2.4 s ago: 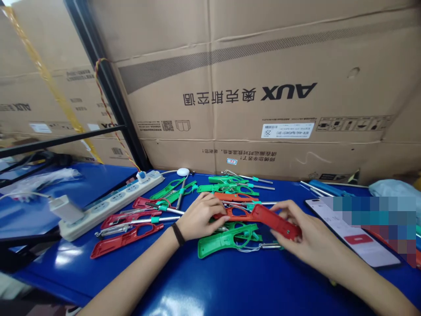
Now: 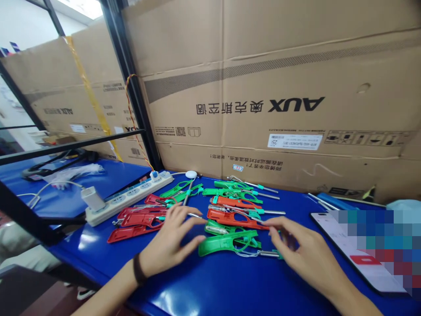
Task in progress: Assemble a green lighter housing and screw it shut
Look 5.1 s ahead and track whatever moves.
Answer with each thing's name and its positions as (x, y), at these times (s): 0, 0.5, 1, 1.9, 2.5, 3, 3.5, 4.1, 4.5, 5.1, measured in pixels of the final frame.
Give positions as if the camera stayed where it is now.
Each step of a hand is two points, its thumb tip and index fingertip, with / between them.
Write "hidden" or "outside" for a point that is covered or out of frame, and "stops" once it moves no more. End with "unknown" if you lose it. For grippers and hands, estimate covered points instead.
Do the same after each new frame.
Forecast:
green lighter housing half: (226, 242) (224, 246) (223, 266) (218, 215) (164, 258) (168, 249) stops
green lighter housing half: (227, 231) (237, 242) (245, 252) (232, 251) (232, 251) (232, 251) (228, 272) (232, 277) (237, 264) (244, 262)
metal nozzle tube with wires: (273, 254) (274, 251) (274, 268) (274, 274) (285, 283) (289, 279) stops
small teal trigger piece: hidden hidden (250, 253) (250, 253) (250, 253) (258, 240) (268, 240) (265, 239) (269, 248) (263, 255)
clear lighter gas tank: (216, 229) (216, 229) (223, 246) (218, 241) (218, 241) (216, 247) (210, 281) (212, 244) hidden hidden
left hand: (201, 236)/(207, 224) (235, 261)/(233, 234) (240, 291)/(241, 254) (228, 206)/(230, 213) (179, 251)/(156, 257) (219, 256)/(218, 246) (218, 287)/(217, 279) (219, 252)/(218, 244) (227, 275)/(227, 257) (255, 246)/(260, 242)
right hand: (273, 232)/(264, 229) (271, 254)/(258, 248) (263, 280)/(263, 267) (257, 290)/(261, 281) (255, 276)/(261, 262) (266, 236)/(262, 240) (264, 240)/(264, 236) (263, 239)/(268, 235) (264, 243)/(261, 243) (253, 252)/(260, 239)

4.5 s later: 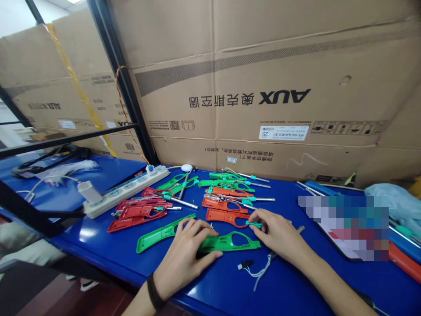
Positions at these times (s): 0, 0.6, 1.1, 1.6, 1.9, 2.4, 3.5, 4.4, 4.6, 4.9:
metal nozzle tube with wires: (274, 255) (274, 255) (274, 255) (274, 255) (274, 255) (282, 250) (269, 250) (277, 245) stops
small teal trigger piece: (255, 226) (246, 227) (246, 219) (244, 222) (246, 225) (253, 210) (238, 237) (239, 236) (239, 233) (238, 232)
left hand: (220, 253)/(220, 238) (244, 226)/(249, 223) (245, 230)/(250, 210) (250, 252)/(257, 209) (248, 243)/(257, 215) (246, 275)/(245, 263) (227, 233)/(227, 236) (225, 238)/(235, 234) stops
right hand: (254, 225)/(251, 225) (242, 231)/(249, 221) (246, 217)/(251, 216) (243, 227)/(243, 216) (243, 229)/(243, 227) (253, 209)/(252, 207) (238, 233)/(233, 228) (241, 241)/(233, 231) (242, 239)/(233, 228) (240, 238)/(232, 228)

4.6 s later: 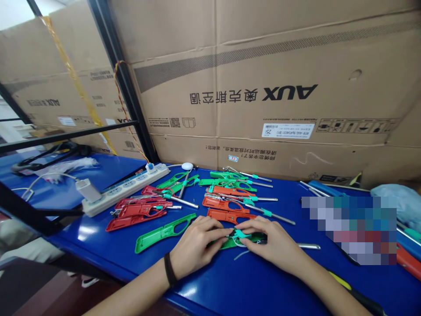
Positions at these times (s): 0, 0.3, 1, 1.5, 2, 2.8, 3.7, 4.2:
green lighter housing half: (229, 243) (229, 243) (231, 242) (228, 243) (228, 243) (236, 241) (240, 239) (241, 241)
left hand: (225, 240)/(236, 233) (226, 241)/(235, 233) (227, 242)/(230, 235) (230, 253)/(233, 241) (228, 249)/(233, 237) (226, 253)/(245, 240) (227, 251)/(244, 243) (245, 271)/(244, 244)
right hand: (243, 240)/(235, 229) (242, 239)/(234, 229) (245, 240)/(235, 230) (250, 237)/(242, 226) (251, 236)/(247, 238) (251, 238)/(245, 242) (264, 249)/(265, 240) (260, 247)/(259, 244)

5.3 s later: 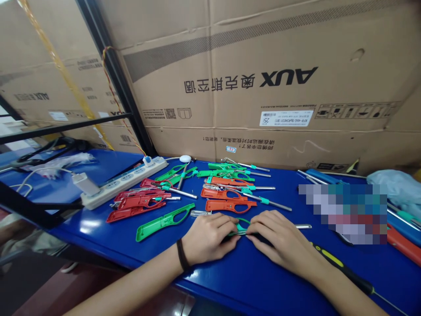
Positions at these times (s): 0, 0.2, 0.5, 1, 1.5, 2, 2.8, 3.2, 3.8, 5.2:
right hand: (251, 234)/(247, 234) (252, 234)/(248, 233) (253, 234)/(250, 235) (251, 233)/(249, 233) (252, 232)/(250, 234) (252, 231)/(250, 233) (254, 229)/(254, 225) (252, 228)/(253, 228) (254, 230)/(256, 231) (272, 230)/(263, 234)

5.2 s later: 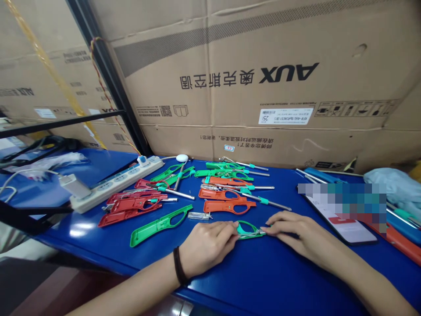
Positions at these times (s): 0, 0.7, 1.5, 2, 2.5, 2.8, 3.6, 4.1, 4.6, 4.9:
green lighter housing half: (240, 231) (240, 232) (228, 234) stops
metal nozzle tube with wires: (274, 231) (279, 230) (278, 233) (278, 233) (284, 233) stops
clear lighter gas tank: (199, 216) (199, 216) (199, 216) (200, 219) (217, 227) (216, 224) (217, 220) (216, 216) (220, 219) (219, 220)
left hand: (237, 237)/(237, 237) (235, 236)/(235, 236) (188, 214)/(187, 215) (195, 222)/(195, 215) (211, 234)/(211, 228) (209, 232)/(210, 228) (210, 222)/(219, 214) (210, 217)/(214, 208) (216, 223)/(220, 215) (216, 225)/(220, 216)
right hand: (272, 231)/(263, 236) (274, 232)/(260, 232) (243, 231)/(234, 230) (236, 227)/(238, 230) (236, 225)/(234, 228) (236, 227)/(234, 229) (237, 223)/(233, 226) (240, 220)/(230, 219) (238, 224)/(233, 224) (239, 221)/(236, 223)

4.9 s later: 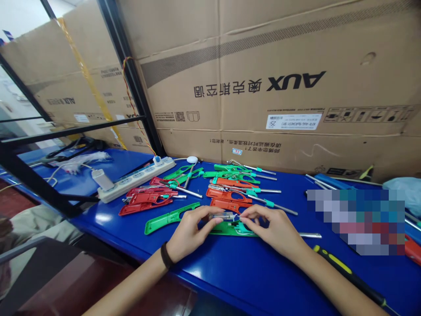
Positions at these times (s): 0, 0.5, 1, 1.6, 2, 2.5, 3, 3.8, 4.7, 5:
metal nozzle tube with wires: (288, 234) (288, 234) (288, 234) (288, 234) (288, 234) (288, 234) (288, 234) (288, 234) (294, 240) (294, 240)
right hand: (243, 219)/(240, 221) (242, 217)/(241, 219) (243, 218)/(241, 220) (243, 218)/(241, 220) (243, 219)/(241, 220) (243, 219)/(240, 221) (242, 220)/(239, 222) (241, 222)/(239, 224) (240, 228)/(237, 216) (240, 230)/(237, 216)

